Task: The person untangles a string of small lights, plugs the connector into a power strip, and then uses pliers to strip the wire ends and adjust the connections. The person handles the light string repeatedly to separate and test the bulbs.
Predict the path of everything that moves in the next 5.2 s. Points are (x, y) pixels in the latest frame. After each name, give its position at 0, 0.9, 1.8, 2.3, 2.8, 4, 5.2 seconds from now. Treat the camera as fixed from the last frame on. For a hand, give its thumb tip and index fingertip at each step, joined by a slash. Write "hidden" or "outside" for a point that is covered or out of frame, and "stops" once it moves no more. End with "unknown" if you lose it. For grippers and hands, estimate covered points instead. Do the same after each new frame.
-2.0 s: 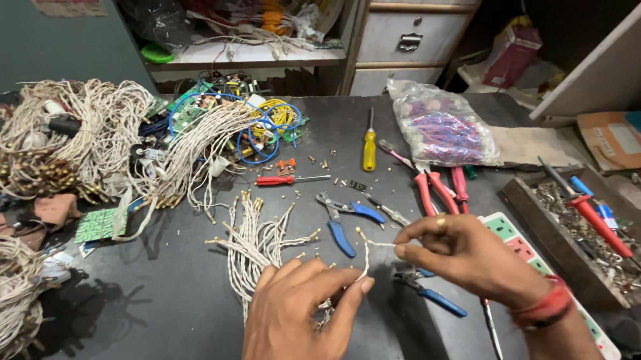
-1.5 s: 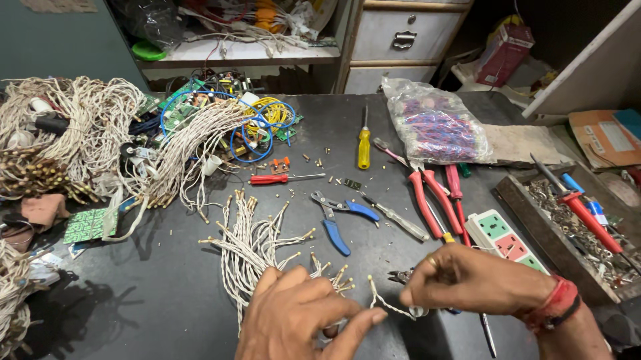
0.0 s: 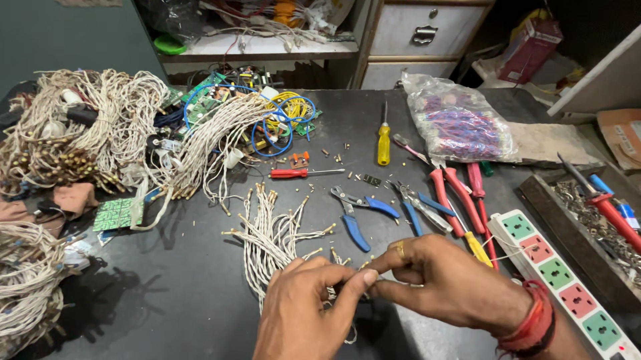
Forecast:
white twisted string of small lights with plug: (280, 250) (291, 271) (257, 242) (265, 249) (281, 250) (262, 244) (260, 242)
small orange and white test connector with wire leads: hidden hidden (445, 280) (446, 282) hidden (467, 267) hidden
left hand: (367, 275)/(356, 279) (277, 262)/(291, 247) (135, 248)/(113, 238) (183, 250)/(154, 263) (287, 243)/(273, 236) (326, 259)/(315, 249) (324, 256)/(321, 246)
right hand: (379, 294)/(369, 281) (406, 317)/(406, 309) (461, 277)/(466, 275) (413, 262)/(415, 260) (376, 283)/(384, 268) (487, 225)/(487, 212) (369, 308)/(396, 302)

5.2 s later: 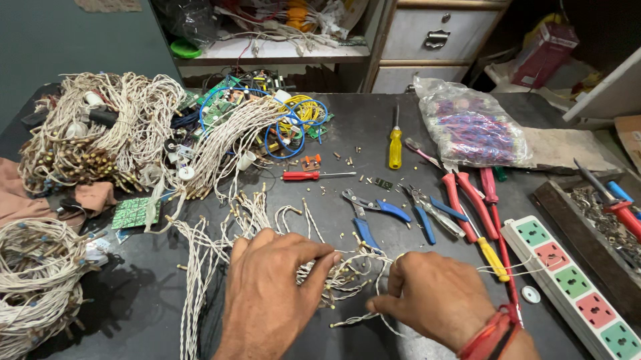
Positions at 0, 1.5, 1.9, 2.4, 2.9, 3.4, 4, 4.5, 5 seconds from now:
white twisted string of small lights with plug: (270, 245) (287, 257) (289, 254) (260, 246) (290, 258) (269, 250) (290, 264) (292, 265) (259, 248)
left hand: (333, 260)/(330, 249) (301, 242)/(291, 251) (299, 270)/(285, 272) (369, 332)/(353, 293) (311, 242)/(305, 238) (208, 220)/(197, 226) (291, 236)/(283, 230) (300, 244)/(297, 234) (353, 282)/(346, 248)
right hand: (378, 312)/(405, 307) (438, 282)/(427, 273) (411, 313)/(389, 299) (399, 301)/(394, 292) (423, 293)/(418, 286) (482, 269)/(486, 262) (438, 265)/(443, 262) (432, 253)/(437, 255) (433, 242)/(425, 245)

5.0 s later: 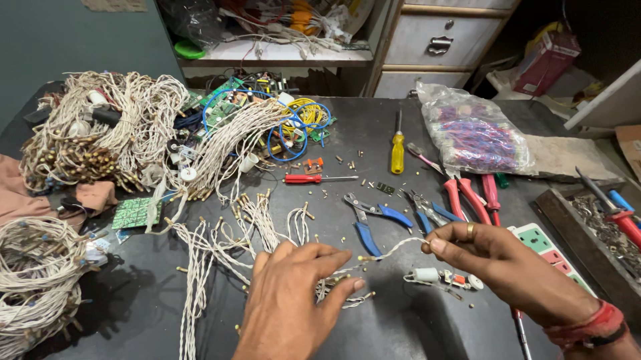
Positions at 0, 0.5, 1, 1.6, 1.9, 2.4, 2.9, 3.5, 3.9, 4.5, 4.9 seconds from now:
white twisted string of small lights with plug: (262, 250) (260, 248) (263, 251) (260, 251) (265, 247) (243, 248) (248, 244) (254, 252) stops
left hand: (356, 286)/(349, 252) (361, 273)/(354, 266) (371, 281)/(364, 260) (361, 273)/(356, 266) (370, 270)/(366, 267) (351, 261)/(350, 250) (357, 261)/(350, 249) (354, 266)/(343, 257) (356, 268)/(345, 249) (362, 264)/(350, 256) (359, 267)/(354, 258)
right hand: (437, 248)/(428, 251) (435, 236)/(431, 249) (435, 240)/(429, 249) (422, 264)/(415, 259) (421, 255)/(415, 252) (376, 279)/(375, 284) (358, 280)/(351, 281) (399, 245)/(388, 230) (387, 250)/(381, 242) (377, 259)/(373, 255) (378, 256)/(374, 254)

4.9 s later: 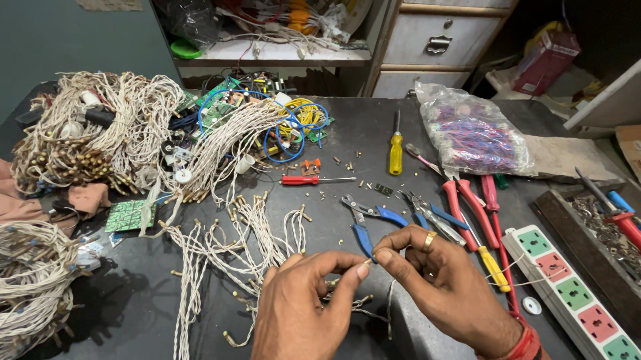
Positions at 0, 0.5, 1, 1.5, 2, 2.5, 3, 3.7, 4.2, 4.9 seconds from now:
small orange and white test connector with wire leads: (466, 283) (466, 283) (466, 283) (466, 283) (466, 283) (466, 283) (473, 285) (479, 270) (473, 264) (461, 241)
left hand: (365, 272)/(359, 262) (362, 271)/(354, 257) (362, 272)/(357, 258) (359, 271)/(353, 256) (366, 266)/(354, 253) stops
right hand: (384, 260)/(379, 258) (385, 259)/(381, 258) (382, 262)/(378, 261) (381, 258)/(376, 257) (562, 211)/(570, 221) (555, 259)/(563, 255) (556, 255)/(551, 245) (552, 219)/(552, 222) (533, 212)/(530, 203) (577, 190)/(576, 177)

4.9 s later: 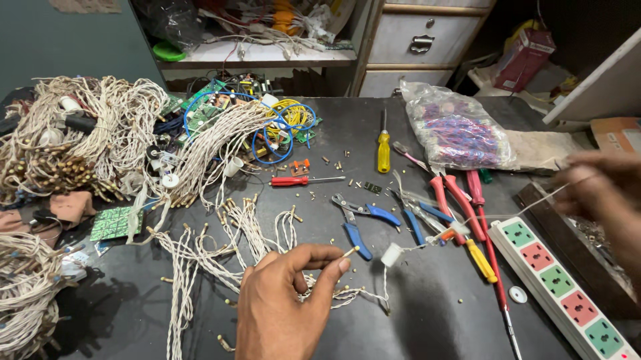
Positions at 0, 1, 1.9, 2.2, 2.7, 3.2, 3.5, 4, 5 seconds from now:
small orange and white test connector with wire leads: (447, 235) (442, 254) stops
left hand: (348, 261)/(337, 251) (345, 270)/(338, 255) (342, 268)/(336, 258) (340, 263)/(336, 256) (342, 270)/(337, 250) (339, 266)/(337, 253) (331, 260)/(333, 250) (323, 257)/(329, 251) (327, 265)/(323, 249)
right hand: (558, 180)/(556, 168) (368, 263)/(360, 256) (362, 267)/(353, 265) (388, 242)/(384, 260) (362, 258)/(349, 254) (377, 240)/(369, 235) (354, 271)/(343, 260) (337, 279)/(337, 254) (350, 262)/(352, 254)

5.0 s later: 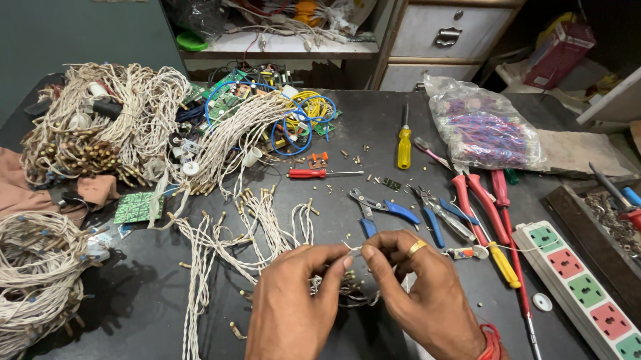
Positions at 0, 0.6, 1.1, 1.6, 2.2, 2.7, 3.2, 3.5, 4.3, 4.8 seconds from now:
left hand: (346, 260)/(342, 243) (339, 250)/(336, 245) (323, 235)/(317, 235) (335, 243)/(326, 244) (348, 249)/(347, 239) (347, 251)/(346, 246) (347, 258)/(347, 246) (359, 266)/(353, 258) (355, 272)/(352, 264) (362, 266)/(353, 260)
right hand: (368, 257)/(371, 250) (372, 253)/(375, 249) (349, 286)/(345, 279) (364, 262)/(359, 250) (363, 264)/(360, 250) (363, 267)/(369, 243) (368, 270)/(365, 250) (368, 270)/(368, 256) (365, 275)/(372, 260) (374, 248)/(386, 225)

